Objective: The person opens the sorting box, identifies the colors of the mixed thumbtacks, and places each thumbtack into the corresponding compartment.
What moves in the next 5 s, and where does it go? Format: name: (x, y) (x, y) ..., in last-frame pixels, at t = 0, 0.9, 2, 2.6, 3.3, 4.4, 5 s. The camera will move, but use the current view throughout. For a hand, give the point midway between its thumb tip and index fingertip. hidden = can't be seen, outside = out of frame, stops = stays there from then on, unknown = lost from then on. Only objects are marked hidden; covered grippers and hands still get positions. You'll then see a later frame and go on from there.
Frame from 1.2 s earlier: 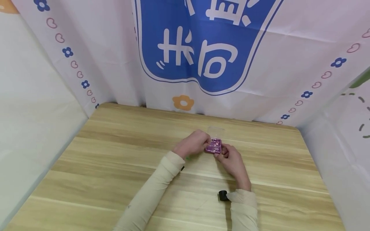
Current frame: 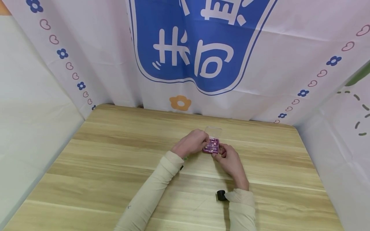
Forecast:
left hand: (201, 145) (186, 149) (183, 156) (182, 156) (190, 150) (204, 144) (205, 145)

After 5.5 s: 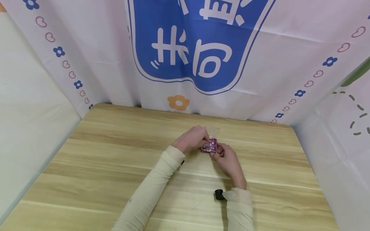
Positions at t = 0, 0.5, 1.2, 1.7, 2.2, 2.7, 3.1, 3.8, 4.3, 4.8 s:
left hand: (202, 144) (201, 144) (184, 152) (175, 159) (171, 157) (171, 156) (171, 156) (184, 145) (196, 140) (200, 144)

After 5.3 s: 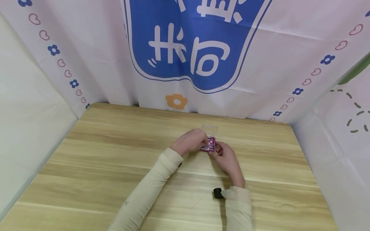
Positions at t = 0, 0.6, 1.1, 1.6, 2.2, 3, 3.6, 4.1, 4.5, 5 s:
purple sorting box with clear lid: (208, 144) (207, 144) (207, 144) (207, 144) (206, 144) (205, 156) (205, 153) (202, 148) stops
left hand: (200, 146) (199, 145) (193, 141) (193, 135) (196, 141) (195, 147) (194, 144) (192, 146) stops
right hand: (207, 147) (207, 147) (207, 148) (208, 146) (206, 141) (207, 140) (200, 148) stops

